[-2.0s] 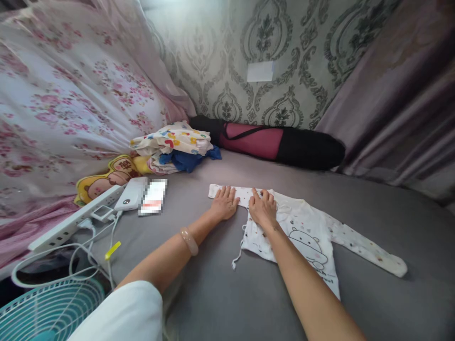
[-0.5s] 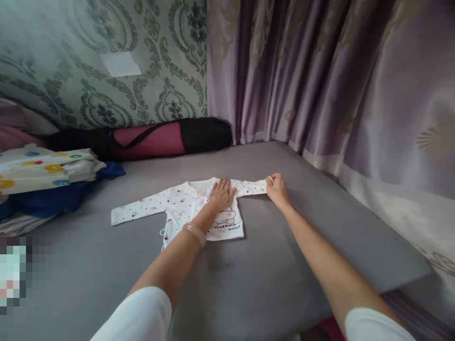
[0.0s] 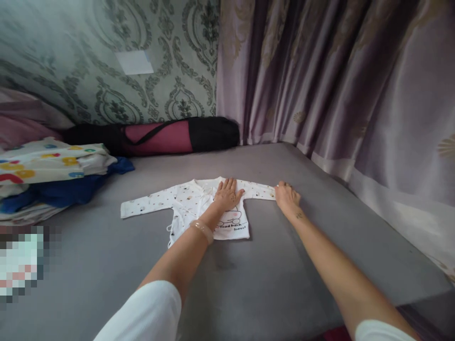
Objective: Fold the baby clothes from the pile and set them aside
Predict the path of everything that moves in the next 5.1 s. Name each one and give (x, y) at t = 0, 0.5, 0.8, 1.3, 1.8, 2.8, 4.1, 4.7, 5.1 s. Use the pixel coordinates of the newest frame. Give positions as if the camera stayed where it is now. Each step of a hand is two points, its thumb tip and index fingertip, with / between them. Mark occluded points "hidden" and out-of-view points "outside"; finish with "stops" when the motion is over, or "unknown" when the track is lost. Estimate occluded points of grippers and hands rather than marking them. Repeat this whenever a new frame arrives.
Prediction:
left hand: (243, 190)/(237, 181) (195, 187)/(190, 179) (194, 194)/(188, 186) (200, 200)/(199, 189) (200, 219)/(199, 205) (170, 205)/(164, 195) (141, 204)/(133, 206) (187, 198)/(182, 187) (224, 199)/(225, 189)
right hand: (278, 187)/(279, 187) (230, 186)/(232, 176) (212, 190)/(218, 180) (204, 203)/(201, 190) (209, 219)/(205, 204) (238, 192)/(241, 182) (267, 193)/(276, 188) (275, 192)/(280, 190) (275, 188)/(275, 185)

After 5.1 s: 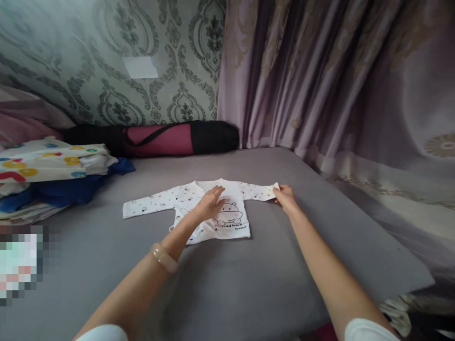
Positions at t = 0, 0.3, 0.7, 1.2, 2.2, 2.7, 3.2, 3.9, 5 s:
left hand: (226, 200)/(226, 190) (238, 177)/(240, 183) (235, 177)/(233, 178) (215, 183)/(212, 180) (193, 191)/(195, 183) (192, 191)/(195, 185) (203, 192)/(204, 184) (205, 198)/(202, 189) (199, 195)/(193, 185)
right hand: (273, 190)/(274, 187) (255, 186)/(253, 180) (246, 210)/(247, 214) (245, 205)/(245, 203) (221, 195)/(226, 184) unknown

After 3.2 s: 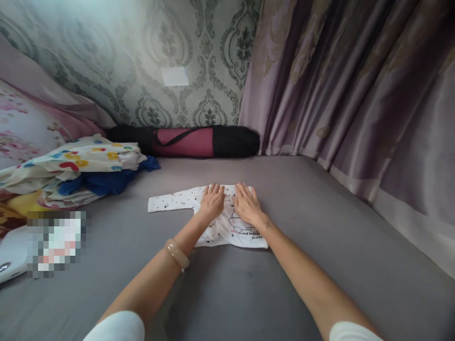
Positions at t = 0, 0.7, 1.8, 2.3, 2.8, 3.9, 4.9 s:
left hand: (222, 195)/(223, 188) (223, 202)/(220, 192) (217, 198)/(212, 187) (155, 201)/(145, 204) (154, 201)/(152, 201) (155, 202)/(156, 196) (220, 190)/(217, 183)
right hand: (234, 198)/(235, 188) (229, 202)/(234, 191) (239, 199)/(245, 190) (239, 198)/(245, 190) (202, 199)/(205, 189) (196, 198)/(198, 189) (229, 182)/(226, 179)

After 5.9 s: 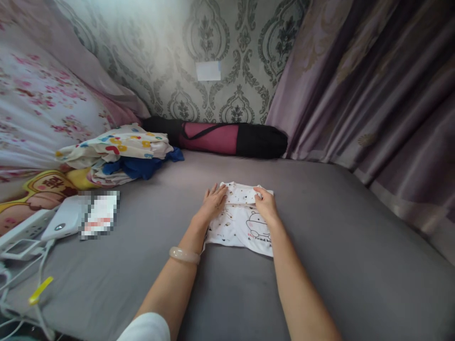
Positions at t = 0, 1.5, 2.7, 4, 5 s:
left hand: (224, 197)/(228, 189) (225, 199)/(228, 191) (225, 208)/(225, 197) (221, 208)/(223, 198) (211, 202)/(214, 198)
right hand: (257, 196)/(253, 189) (230, 201)/(232, 190) (256, 201)/(264, 193) (226, 200)/(232, 189) (215, 197)/(221, 187)

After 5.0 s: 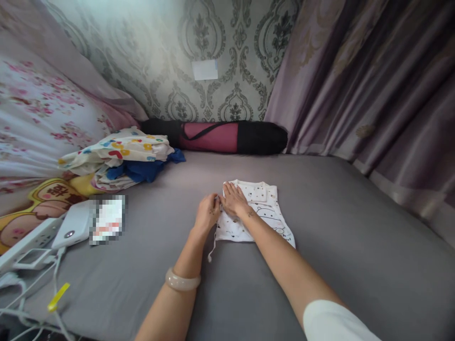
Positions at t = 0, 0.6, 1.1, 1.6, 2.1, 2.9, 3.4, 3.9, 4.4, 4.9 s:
white patterned baby shirt: (252, 212) (252, 212) (253, 214) (252, 211) (253, 204) (251, 192) stops
left hand: (217, 200)/(219, 197) (220, 220)/(213, 227) (227, 242)/(231, 219) (218, 231)/(227, 220) (230, 205)/(225, 205) (224, 180)/(227, 184) (225, 183)/(221, 184) (247, 193)/(245, 191) (246, 193)/(235, 183) (235, 191)/(231, 181)
right hand: (220, 196)/(225, 185) (278, 204)/(279, 210) (288, 248)/(282, 246) (291, 236)/(282, 233) (282, 209)/(280, 211) (277, 185)/(274, 185) (277, 188)/(278, 190) (250, 193)/(244, 191) (251, 194)/(250, 186) (266, 184)/(265, 177)

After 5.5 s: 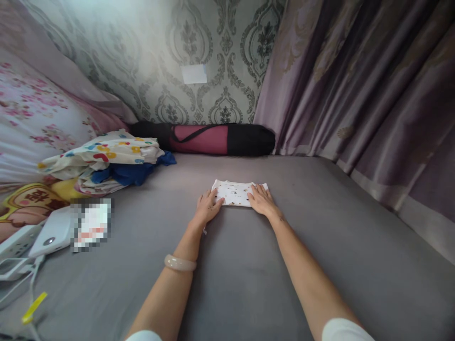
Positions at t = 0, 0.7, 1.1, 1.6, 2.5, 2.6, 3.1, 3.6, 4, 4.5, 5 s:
white patterned baby shirt: (240, 194) (240, 194) (240, 194) (240, 194) (240, 194) (241, 194) (242, 205) (241, 207) (240, 204) (231, 205) (221, 205)
left hand: (221, 199)/(217, 190) (209, 193)/(209, 187) (204, 192)/(207, 186) unknown
right hand: (249, 193)/(252, 185) (222, 195)/(223, 185) (211, 193)/(213, 183) (223, 185)/(224, 178) (260, 194)/(262, 199) (259, 194)/(260, 198) (261, 206)/(264, 205) (260, 205)/(262, 204) (257, 198)/(254, 192) (231, 197)/(233, 193) (215, 201)/(214, 194)

